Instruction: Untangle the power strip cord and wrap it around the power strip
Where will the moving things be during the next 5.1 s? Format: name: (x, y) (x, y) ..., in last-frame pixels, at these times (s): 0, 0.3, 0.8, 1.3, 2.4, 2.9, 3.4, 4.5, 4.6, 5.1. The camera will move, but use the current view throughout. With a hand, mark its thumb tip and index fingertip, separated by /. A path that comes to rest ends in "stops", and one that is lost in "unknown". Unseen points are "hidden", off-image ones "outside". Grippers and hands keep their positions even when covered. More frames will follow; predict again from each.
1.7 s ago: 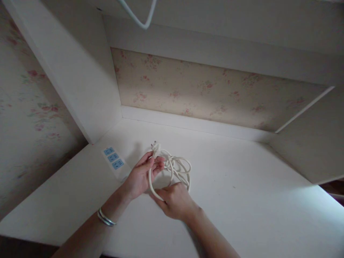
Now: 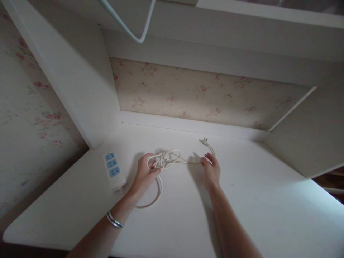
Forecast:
white power strip with cord: (163, 161) (163, 164) (170, 162) (171, 163) (171, 166) (171, 167) (171, 167) (173, 168) (173, 168) (173, 174)
left hand: (159, 168)/(153, 154) (164, 176)/(166, 161) (167, 174)/(170, 162) (156, 174)/(171, 167) (163, 174)/(168, 164) (169, 172)/(171, 171) (163, 167)/(164, 181) (160, 174)/(149, 194) (159, 166)/(159, 195) (173, 184)/(177, 179)
right hand: (203, 158)/(206, 154) (190, 158)/(189, 152) (181, 165)/(181, 164) (182, 162)/(184, 153) (186, 163)/(182, 161) (180, 164)/(177, 160) (185, 161)/(183, 161) (195, 158)/(193, 157) (196, 158)/(193, 157) (190, 159)/(187, 157)

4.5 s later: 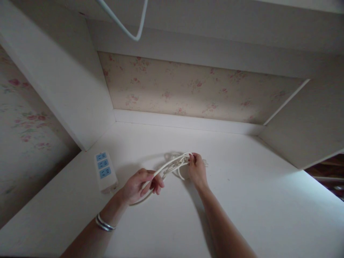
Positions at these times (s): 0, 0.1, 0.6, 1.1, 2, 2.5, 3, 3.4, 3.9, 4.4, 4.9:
white power strip with cord: (168, 166) (168, 166) (169, 173) (168, 173) (164, 171) (164, 170) (163, 170) (165, 171) (164, 170) (165, 165) (169, 166)
left hand: (154, 174)/(143, 195) (153, 166)/(154, 195) (168, 183)/(173, 177) (167, 185)/(174, 173) (147, 174)/(148, 166) (145, 178)/(142, 175) (143, 172)/(138, 169) (152, 173)/(147, 172) (155, 170)/(151, 171) (160, 169)/(162, 160) (166, 190)/(164, 188)
right hand: (191, 155)/(189, 154) (192, 155)/(190, 154) (186, 156)/(183, 154) (183, 159)/(180, 155) (190, 157)/(187, 155) (189, 156)/(187, 156) (177, 169)/(173, 168) (170, 173)/(166, 171) (184, 185)/(171, 175) (195, 161)/(190, 159) (226, 152)/(226, 154)

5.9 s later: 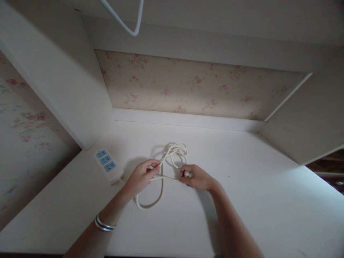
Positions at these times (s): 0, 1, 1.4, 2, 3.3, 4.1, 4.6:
white power strip with cord: (166, 161) (165, 154) (167, 147) (170, 147) (168, 146) (163, 158) (165, 155)
left hand: (161, 167)/(162, 165) (160, 166)/(162, 163) (165, 172)/(170, 170) (160, 170)/(165, 166) (157, 168)/(161, 163) (152, 163)/(157, 159) (147, 159)/(147, 150)
right hand: (182, 182)/(182, 181) (162, 182)/(163, 172) (161, 170)/(160, 163) (166, 171)/(159, 166) (173, 158)/(171, 149) (170, 165)/(173, 164) (194, 148)/(194, 152)

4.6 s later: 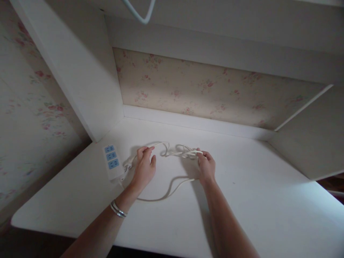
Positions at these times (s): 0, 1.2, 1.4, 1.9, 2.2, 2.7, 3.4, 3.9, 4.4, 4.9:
white power strip with cord: (171, 154) (167, 159) (167, 159) (165, 159) (166, 162) (171, 161) (168, 164) (167, 162) (164, 157) (164, 160)
left hand: (154, 156)/(154, 148) (159, 154)/(160, 161) (157, 153)/(159, 160) (160, 154)/(161, 160) (158, 152)/(158, 159) (157, 153)/(159, 154) (161, 157)/(163, 162) (160, 155)/(162, 158) (151, 151)/(152, 149) (154, 152)/(155, 153)
right hand: (200, 151)/(200, 154) (184, 161)/(186, 158) (191, 160)/(191, 158) (172, 171)/(166, 169) (174, 165)/(173, 166) (219, 148)/(216, 159) (198, 155)/(191, 152) (171, 176)/(165, 169) (186, 161)/(188, 167) (210, 156)/(206, 166)

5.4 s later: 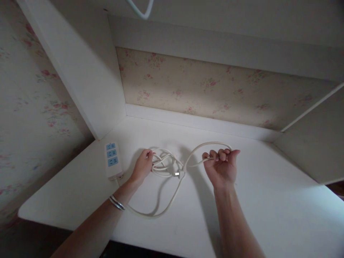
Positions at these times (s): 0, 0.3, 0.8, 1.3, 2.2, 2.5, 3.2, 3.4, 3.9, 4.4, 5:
white power strip with cord: (166, 163) (166, 161) (168, 156) (167, 158) (168, 157) (167, 157) (168, 163) (172, 160) (176, 173) (174, 173) (173, 175)
left hand: (153, 152)/(155, 154) (154, 151)/(155, 151) (151, 148)/(151, 149) (159, 156)/(147, 164) (168, 174)/(169, 167) (168, 171)/(169, 160) (172, 170)/(172, 170) (171, 168)/(169, 174) (161, 172)/(168, 174) (161, 168)/(162, 171) (163, 157)/(168, 158)
right hand: (240, 151)/(225, 154) (243, 150)/(234, 150) (247, 157)/(239, 154) (246, 162)/(239, 163) (209, 154)/(211, 155) (200, 156)/(199, 156) (177, 164)/(175, 160) (181, 161)/(180, 160) (201, 151)/(196, 158) (200, 152)/(195, 155) (188, 155)/(187, 156)

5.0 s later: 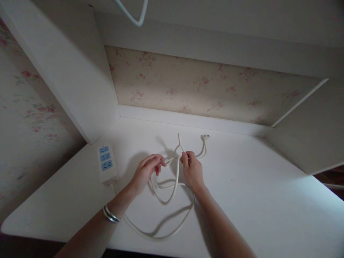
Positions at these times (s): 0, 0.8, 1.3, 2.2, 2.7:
white power strip with cord: (169, 176) (164, 170) (168, 168) (171, 170) (164, 169)
left hand: (158, 158)/(163, 159) (157, 166)/(162, 152) (145, 170)/(154, 167) (149, 152)/(150, 150) (146, 150)/(148, 147)
right hand: (184, 154)/(182, 155) (197, 149)/(193, 151) (208, 148)/(204, 154) (213, 150)/(217, 148) (169, 168)/(166, 157)

